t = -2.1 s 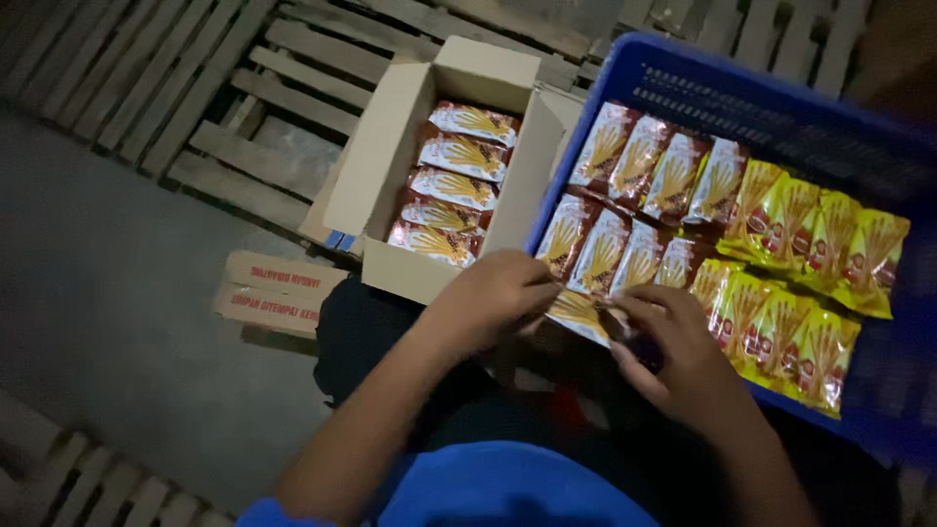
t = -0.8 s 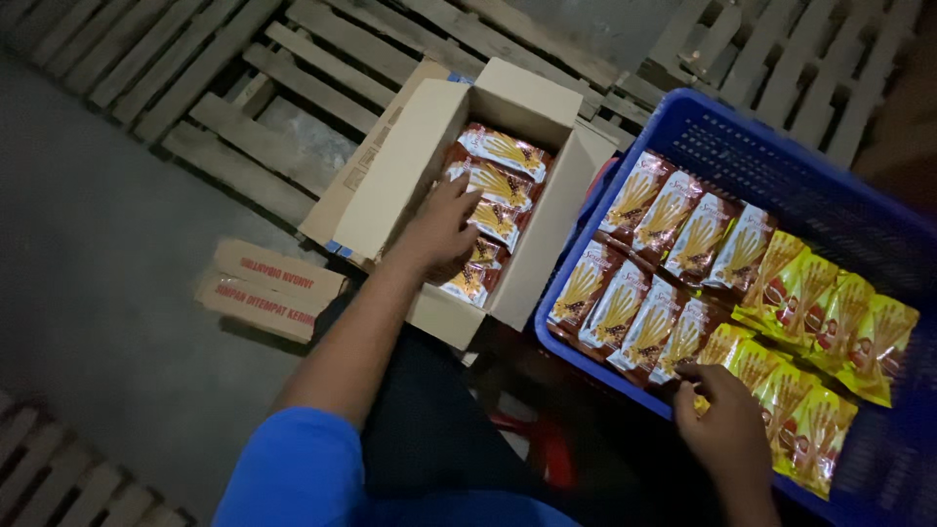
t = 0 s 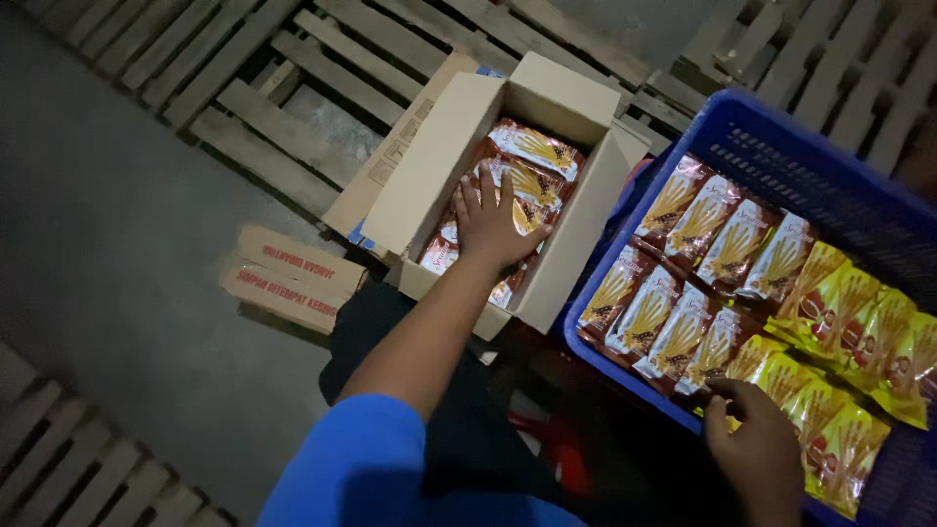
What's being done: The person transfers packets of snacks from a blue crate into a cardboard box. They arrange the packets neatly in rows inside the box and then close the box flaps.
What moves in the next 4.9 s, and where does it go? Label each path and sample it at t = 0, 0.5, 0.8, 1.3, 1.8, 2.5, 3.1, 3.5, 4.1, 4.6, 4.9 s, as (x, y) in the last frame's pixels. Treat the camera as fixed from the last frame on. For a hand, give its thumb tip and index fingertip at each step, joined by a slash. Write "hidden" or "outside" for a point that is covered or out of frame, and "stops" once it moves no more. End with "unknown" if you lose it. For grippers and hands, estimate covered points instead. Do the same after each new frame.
brown and white snack packet: (777, 258) (777, 258) (777, 258) (777, 258) (777, 258) (777, 258) (794, 259) (790, 259) (829, 275) (735, 388) (702, 419)
left hand: (549, 230)/(505, 174) (554, 221)/(502, 171) (577, 247)/(587, 231) (664, 316)/(674, 308) (669, 328)/(660, 329) (660, 324)/(658, 324) (661, 324)/(657, 324) (655, 322)/(649, 325) (659, 315)/(651, 315) (662, 327)/(684, 310) (646, 406)/(693, 361)
right hand: (716, 401)/(708, 386) (719, 401)/(707, 384) (716, 400)/(708, 388) (726, 418)/(728, 422) (737, 393)/(742, 382) (749, 277)/(804, 284) (759, 302)/(796, 285) (747, 281)/(787, 287) (789, 309)/(826, 303) (720, 432)/(752, 389) (691, 453)/(701, 386)

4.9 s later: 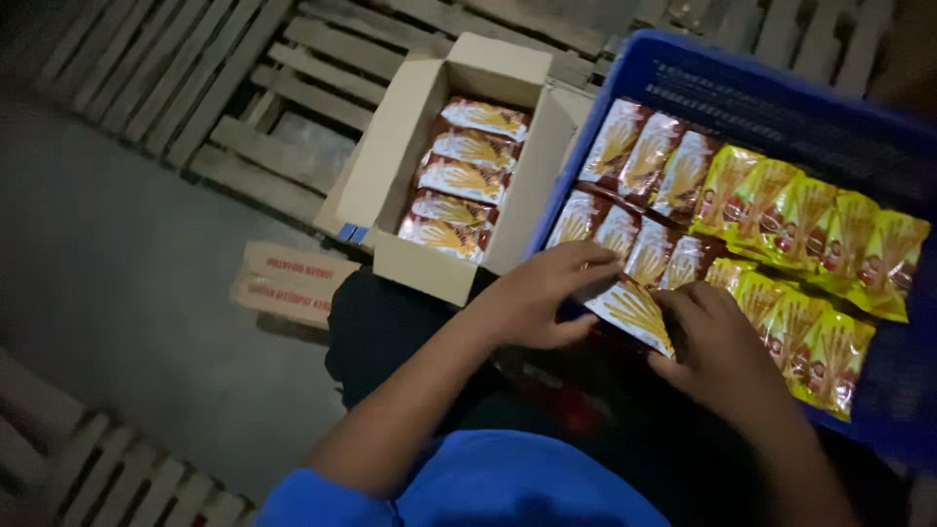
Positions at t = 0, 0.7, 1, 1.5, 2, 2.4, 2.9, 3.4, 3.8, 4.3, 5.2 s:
brown and white snack packet: (632, 310) (483, 232) (449, 211) (467, 216) (468, 217) (469, 215) (471, 214) (448, 207) stops
left hand: (593, 315)/(622, 265) (453, 236)/(457, 210) (419, 222)/(420, 204) (425, 220)/(440, 209) (478, 231)/(453, 175) (494, 228)/(451, 175) (494, 226)/(452, 173) (475, 199)/(472, 186) (576, 233)/(592, 226) (612, 265)/(616, 258) (617, 248)/(622, 249)
right hand: (653, 361)/(651, 298) (660, 322)/(667, 278) (644, 318)/(655, 281) (649, 318)/(656, 285) (647, 316)/(658, 290) (653, 316)/(659, 287) (653, 315)/(658, 291) (652, 313)/(656, 299) (660, 311)/(667, 322) (679, 313)/(683, 329) (678, 295)/(713, 281)

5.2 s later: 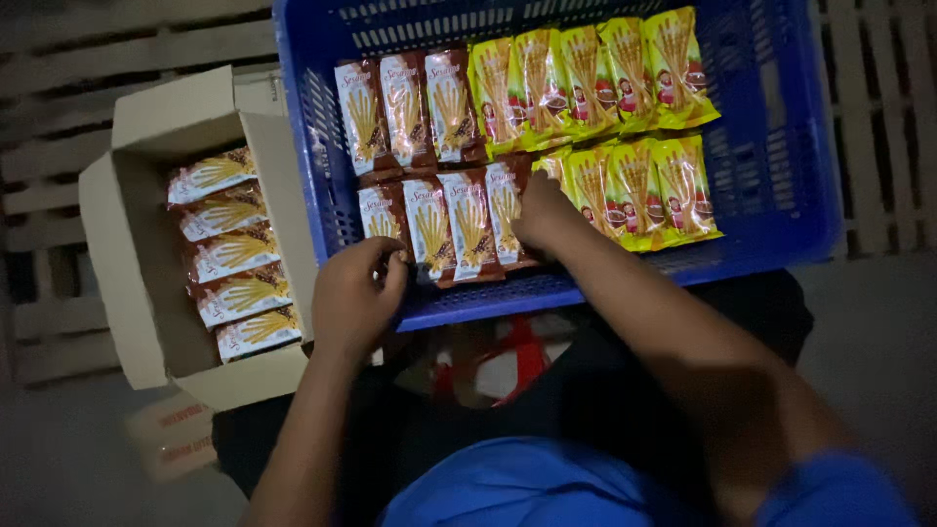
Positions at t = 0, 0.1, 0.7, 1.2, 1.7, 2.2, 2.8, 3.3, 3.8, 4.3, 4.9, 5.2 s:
brown and white snack packet: (508, 212) (510, 211) (516, 201) (530, 175) (515, 245) (455, 327) (331, 353) (255, 325) (291, 316) (303, 309) stops
left hand: (397, 256)/(404, 251) (397, 255)/(402, 250) (397, 256)/(402, 249) (396, 256)/(401, 252) (404, 276)/(406, 261) (430, 370)/(412, 313) (284, 402)/(261, 364) (211, 373)/(200, 337) (224, 348)/(238, 330) (247, 337)/(239, 305) (267, 336)/(253, 345) (290, 330)/(257, 258)
right hand: (512, 229)/(536, 192) (514, 227)/(540, 200) (510, 243)/(554, 198) (538, 229)/(573, 203) (567, 290)/(564, 242) (493, 355)/(475, 311) (459, 335)/(432, 297) (538, 254)/(529, 240) (540, 249)/(532, 244) stops

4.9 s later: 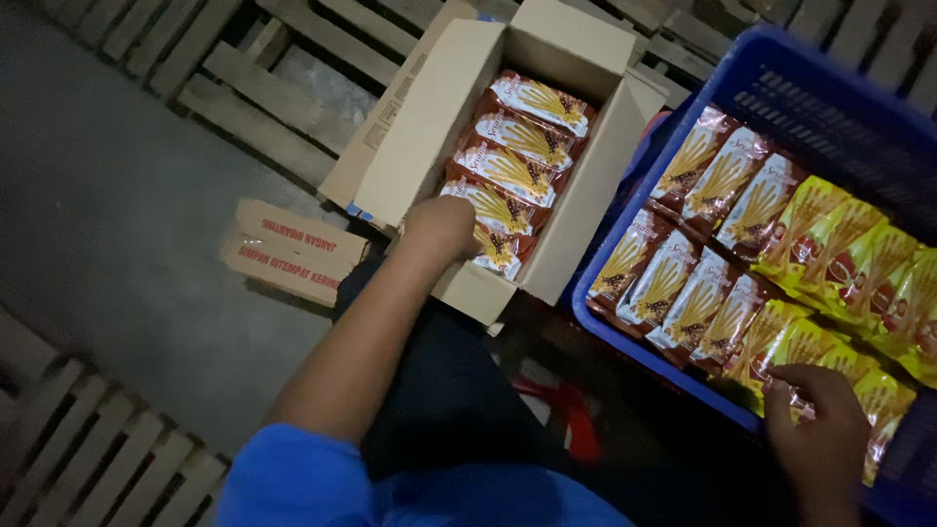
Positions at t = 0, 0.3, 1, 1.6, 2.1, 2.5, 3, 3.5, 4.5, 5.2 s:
brown and white snack packet: (493, 252) (501, 257) (505, 259) (465, 236) stops
brown and white snack packet: (729, 322) (729, 322) (729, 322) (729, 322) (729, 322) (729, 322) (728, 311) (755, 305) (837, 405) (667, 390)
left hand: (474, 251)/(456, 247) (505, 265)/(530, 191) (533, 252)/(529, 177) (548, 206)/(555, 190) (678, 289)/(684, 284) (678, 286)/(685, 288) (674, 278)/(683, 283) (669, 277)/(680, 284) (685, 310)/(692, 304) (609, 397)/(660, 356)
right hand: (781, 383)/(771, 377) (780, 383)/(770, 376) (781, 381)/(772, 376) (786, 383)/(777, 377) (803, 395)/(794, 395) (852, 345)/(855, 332) (693, 314)/(748, 310) (746, 342)/(792, 310) (856, 464)/(885, 418) (701, 433)/(706, 384)

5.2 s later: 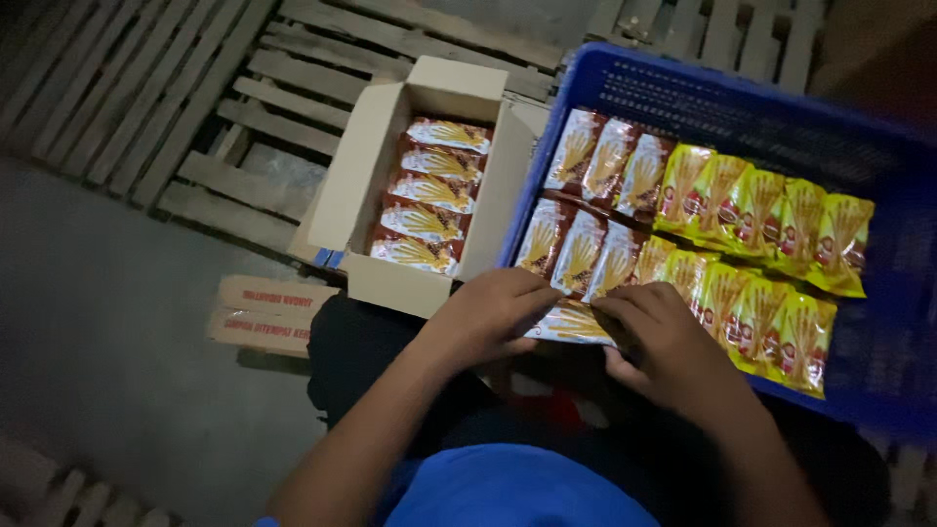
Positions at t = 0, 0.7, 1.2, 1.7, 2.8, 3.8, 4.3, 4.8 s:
brown and white snack packet: (570, 322) (443, 138) (462, 131) (453, 129) stops
brown and white snack packet: (615, 262) (615, 262) (615, 262) (615, 262) (615, 262) (614, 263) (632, 249) (677, 275)
left hand: (531, 343)/(558, 296) (410, 166)/(406, 140) (425, 155)/(440, 117) (474, 155)/(462, 122) (566, 220)/(573, 218) (565, 239)/(559, 241) stops
right hand: (607, 352)/(596, 308) (608, 319)/(606, 288) (612, 317)/(605, 291) (609, 316)/(604, 292) (619, 309)/(621, 307) (585, 267)/(641, 253) (633, 286)/(667, 257) (694, 310)/(714, 274)

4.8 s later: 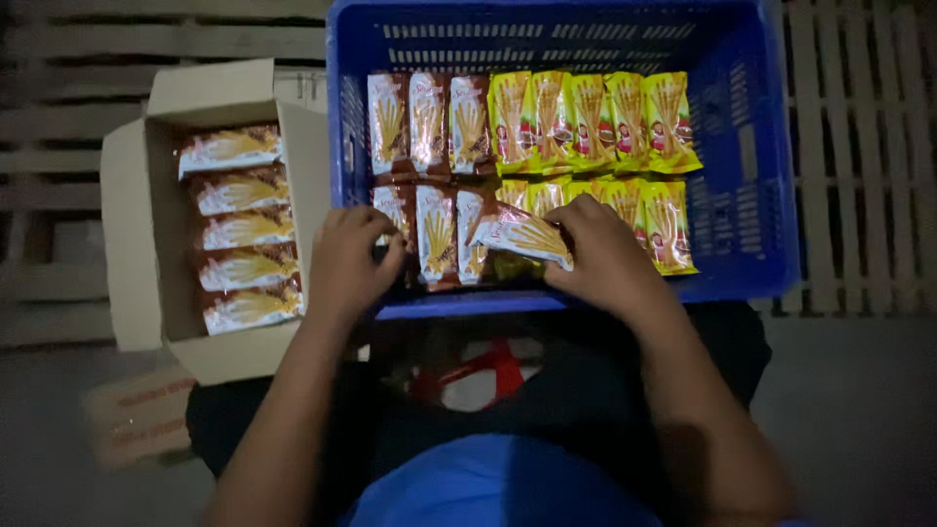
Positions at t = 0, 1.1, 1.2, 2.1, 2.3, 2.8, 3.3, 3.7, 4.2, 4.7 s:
brown and white snack packet: (520, 234) (338, 292) (280, 252) (273, 185) (266, 184) (274, 181) (254, 191) (235, 195) stops
left hand: (398, 241)/(394, 241) (305, 341)/(283, 296) (254, 302)/(218, 264) (233, 218)/(203, 165) (273, 174)/(188, 179) (292, 177)/(200, 172) (252, 188)/(215, 177) (352, 241)/(341, 227) (358, 244)/(343, 235) (361, 237)/(351, 229)
right hand: (544, 265)/(552, 219) (487, 314)/(478, 263) (497, 301)/(490, 256) (490, 287)/(484, 261) (493, 285)/(486, 259) (496, 283)/(491, 261) (487, 287)/(485, 267) (484, 293)/(490, 276) (513, 234)/(511, 233) (472, 145)/(494, 120)

